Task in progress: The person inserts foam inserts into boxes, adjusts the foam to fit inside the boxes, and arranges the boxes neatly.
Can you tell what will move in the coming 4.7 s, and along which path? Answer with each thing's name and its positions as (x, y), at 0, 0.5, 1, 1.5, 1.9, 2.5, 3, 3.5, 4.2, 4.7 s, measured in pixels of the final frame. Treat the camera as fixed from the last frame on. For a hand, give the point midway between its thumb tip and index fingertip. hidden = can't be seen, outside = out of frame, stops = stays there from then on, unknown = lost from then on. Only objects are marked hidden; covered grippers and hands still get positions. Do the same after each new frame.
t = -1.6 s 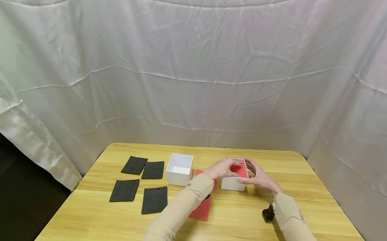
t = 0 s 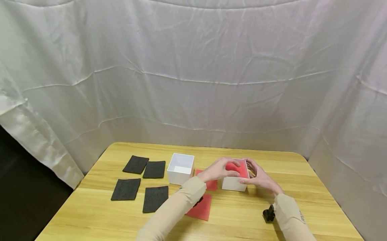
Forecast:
red foam square: (200, 208) (200, 208) (200, 208) (200, 208) (198, 207) (199, 206) (198, 206) (199, 205) (205, 194) (209, 184)
left hand: (242, 171) (234, 175) (218, 190) (209, 199) (206, 201) (204, 201) (205, 201) (206, 197) (209, 186) (210, 172)

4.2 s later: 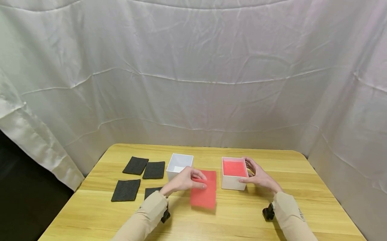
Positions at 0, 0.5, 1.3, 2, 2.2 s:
red foam square: (203, 194) (207, 184) (216, 166) (231, 163) (233, 163)
left hand: (207, 185) (209, 172) (213, 156) (226, 155) (228, 156)

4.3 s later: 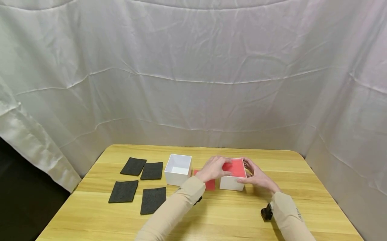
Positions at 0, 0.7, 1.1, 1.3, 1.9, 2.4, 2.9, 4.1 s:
left hand: (234, 169) (241, 170) (241, 169) (241, 170) (241, 168) (235, 164) (223, 162) (212, 172)

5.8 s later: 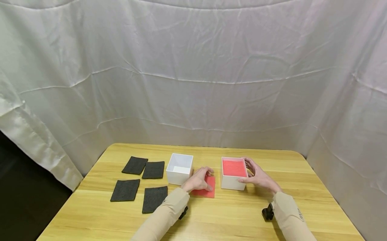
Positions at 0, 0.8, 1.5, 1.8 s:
red foam square: (204, 187) (209, 190) (213, 180) (216, 169)
left hand: (214, 182) (215, 180) (215, 171) (218, 161)

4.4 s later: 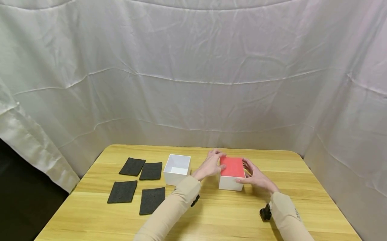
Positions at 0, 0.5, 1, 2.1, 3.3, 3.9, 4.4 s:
left hand: (227, 160) (228, 164) (229, 167) (239, 170) (241, 171) (240, 171) (238, 168)

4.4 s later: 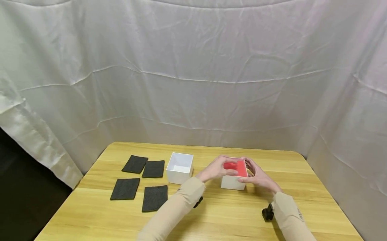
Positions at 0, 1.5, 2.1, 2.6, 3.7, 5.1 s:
left hand: (241, 167) (204, 168) (178, 164) (172, 164) (169, 170) (158, 191)
right hand: (241, 168) (235, 163) (208, 162) (191, 163) stops

